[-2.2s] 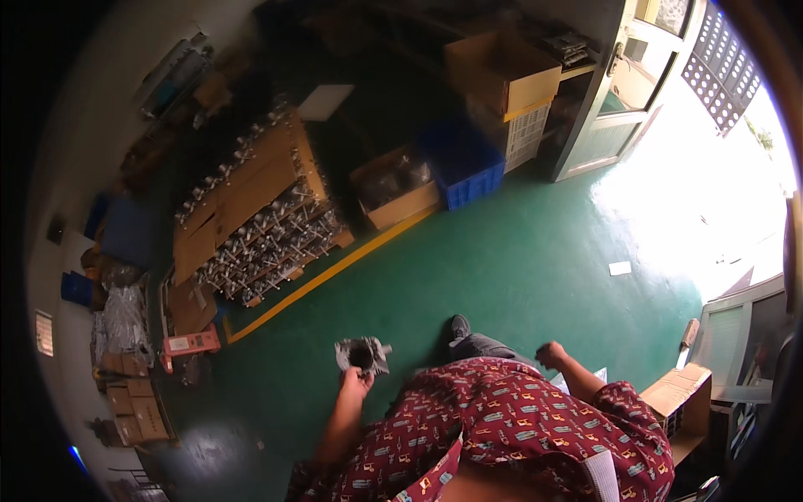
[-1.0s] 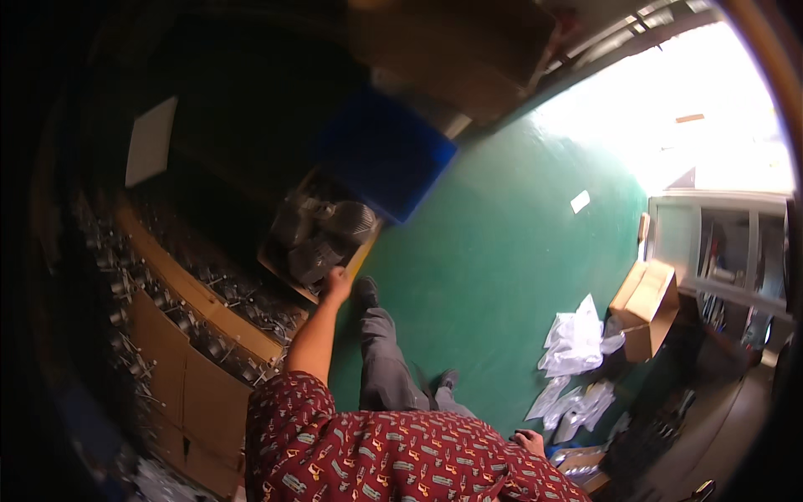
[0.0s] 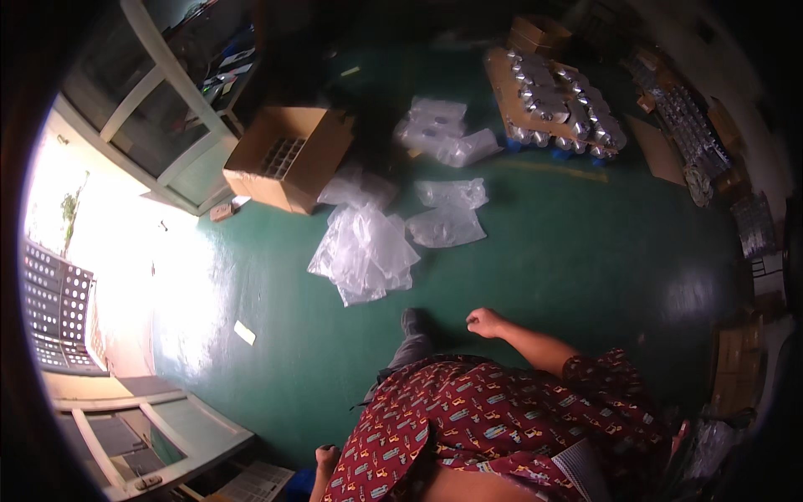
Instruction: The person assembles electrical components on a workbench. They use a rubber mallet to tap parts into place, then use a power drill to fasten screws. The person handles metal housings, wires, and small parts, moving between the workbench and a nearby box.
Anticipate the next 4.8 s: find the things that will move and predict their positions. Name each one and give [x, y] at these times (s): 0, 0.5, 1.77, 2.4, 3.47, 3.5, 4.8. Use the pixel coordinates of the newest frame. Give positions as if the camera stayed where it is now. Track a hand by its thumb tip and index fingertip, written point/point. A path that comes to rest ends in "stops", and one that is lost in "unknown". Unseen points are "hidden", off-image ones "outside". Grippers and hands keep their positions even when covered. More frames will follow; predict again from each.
left hand: [337, 445]/[338, 444] [335, 159]/[336, 154] [356, 54]/[353, 57] [379, 29]/[379, 31] [407, 9]/[405, 13] [407, 10]/[405, 14] outside
right hand: [469, 328]/[468, 322] [499, 285]/[501, 288] [443, 89]/[446, 94] outside outside outside outside

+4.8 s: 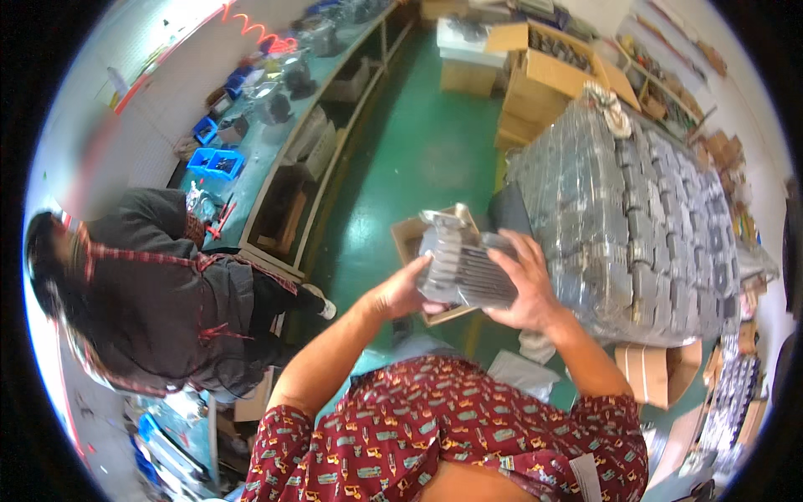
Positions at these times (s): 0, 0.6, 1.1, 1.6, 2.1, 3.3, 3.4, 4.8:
finned aluminum housing: [464, 267] [387, 121] [370, 62] [378, 17] [365, 5] [341, 12] stops
left hand: [429, 251]/[453, 262] [394, 170]/[406, 182] [380, 107]/[393, 121] [378, 50]/[383, 52] [364, 29]/[353, 29] [310, 35]/[304, 38] [311, 37]/[304, 42] [336, 32]/[329, 43]
right hand: [493, 302]/[495, 248] [411, 188]/[429, 143] [389, 118]/[404, 84] [397, 39]/[410, 40] [378, 19]/[385, 17] [348, 25]/[348, 28] [349, 25]/[349, 27] [374, 17]/[376, 20]

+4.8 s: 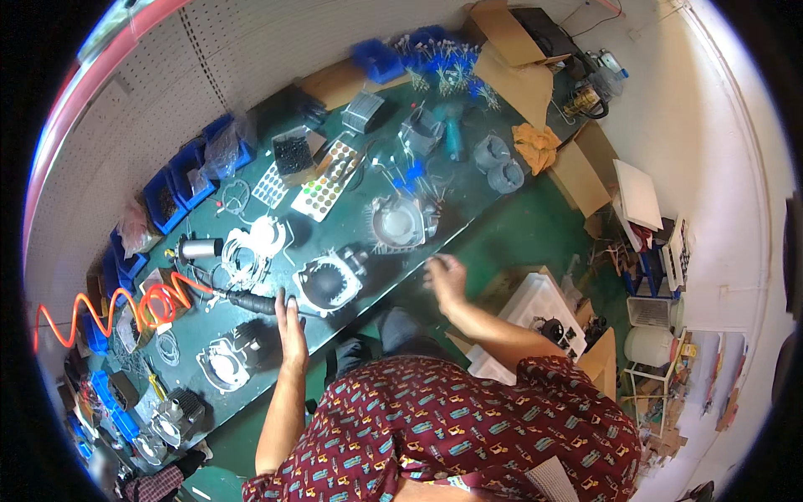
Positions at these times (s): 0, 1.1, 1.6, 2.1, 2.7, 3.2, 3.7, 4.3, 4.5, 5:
round metal cover with white wire: [266, 236] [266, 236] [266, 236] [266, 236] [266, 236] [267, 237] [262, 234] [284, 302] [312, 308] [325, 288]
thin translucent gasket: hidden [416, 184] [324, 287] [331, 280] [326, 283] [328, 284] [328, 284] [328, 284] [328, 284] hidden
left hand: [289, 303]/[279, 290] [290, 310]/[284, 300] [289, 295]/[283, 288] [312, 287]/[308, 283] [317, 289]/[284, 267] [279, 259]/[262, 238] [264, 247]/[257, 221] [298, 316]/[267, 289] [324, 321]/[292, 305] [338, 300]/[309, 291]
right hand: [428, 257]/[429, 255] [445, 179]/[441, 182] [353, 261]/[344, 252] [360, 259]/[349, 251] [331, 266]/[319, 236] [337, 266]/[326, 246] [316, 245]/[312, 220] [276, 272]/[261, 266] [279, 260]/[266, 258] [305, 249]/[289, 252]

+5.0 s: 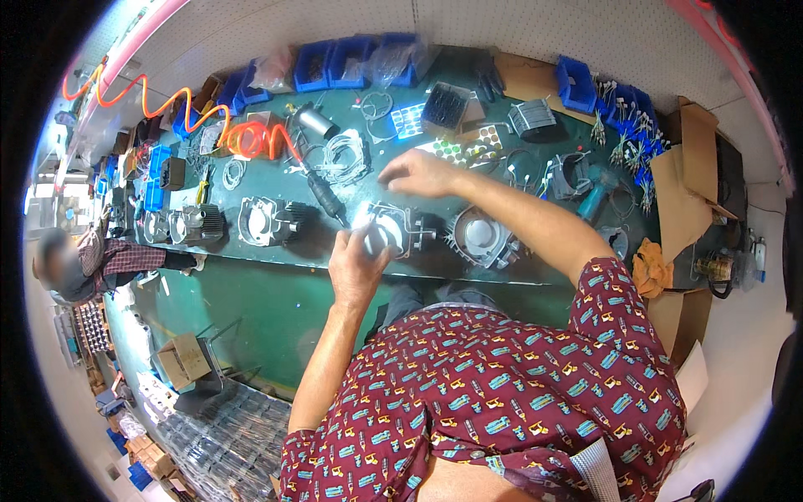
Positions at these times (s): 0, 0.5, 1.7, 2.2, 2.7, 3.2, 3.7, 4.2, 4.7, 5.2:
left hand: [385, 249]/[369, 223] [395, 241]/[382, 214] [397, 239]/[385, 215] [398, 241]/[389, 219] [397, 241]/[387, 218] [396, 238]/[388, 216] [398, 240]/[385, 216] [395, 243]/[383, 217] [398, 244]/[389, 219] [398, 246]/[389, 226]
right hand: [393, 190]/[380, 181] [391, 201]/[378, 196] [395, 201]/[380, 197] [394, 205]/[383, 202] [397, 203]/[382, 199] [395, 202]/[386, 199] [403, 199]/[385, 191] [393, 205]/[380, 202] [396, 206]/[385, 204] [398, 205]/[394, 203]

